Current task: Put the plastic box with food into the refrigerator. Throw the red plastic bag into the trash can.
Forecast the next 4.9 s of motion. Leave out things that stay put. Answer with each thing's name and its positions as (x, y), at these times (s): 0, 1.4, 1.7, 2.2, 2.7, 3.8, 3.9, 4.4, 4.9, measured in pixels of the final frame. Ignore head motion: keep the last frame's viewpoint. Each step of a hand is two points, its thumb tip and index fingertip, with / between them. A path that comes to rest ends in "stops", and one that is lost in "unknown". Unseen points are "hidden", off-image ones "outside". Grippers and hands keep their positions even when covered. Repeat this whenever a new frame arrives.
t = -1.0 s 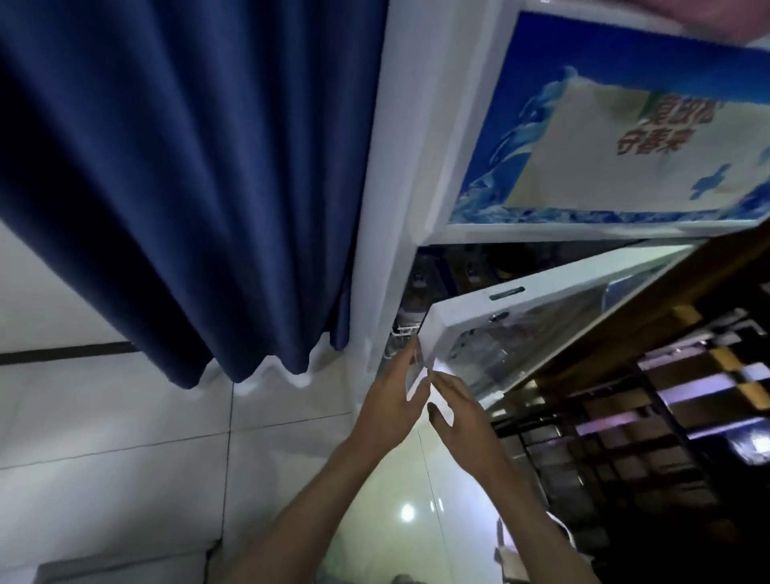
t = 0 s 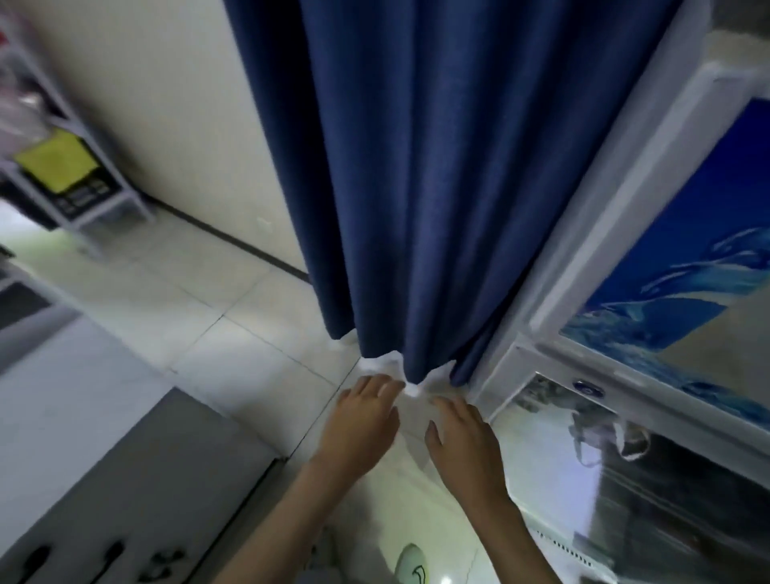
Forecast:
left hand: (394, 408)/(404, 380) outside outside outside outside outside outside unknown
right hand: (433, 433)/(433, 407) outside outside outside outside outside outside unknown

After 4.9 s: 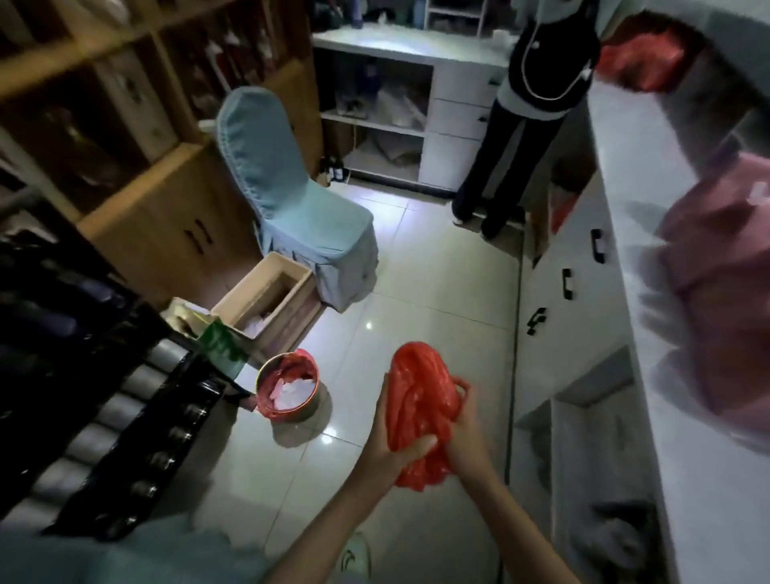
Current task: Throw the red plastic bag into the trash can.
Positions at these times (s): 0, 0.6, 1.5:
red plastic bag: (420, 409) (290, 321) (282, 381)
left hand: (440, 440)/(398, 376) (293, 333)/(285, 335) (290, 390)/(270, 385)
right hand: (422, 403)/(444, 378) (304, 346)/(301, 329) (292, 389)/(295, 380)

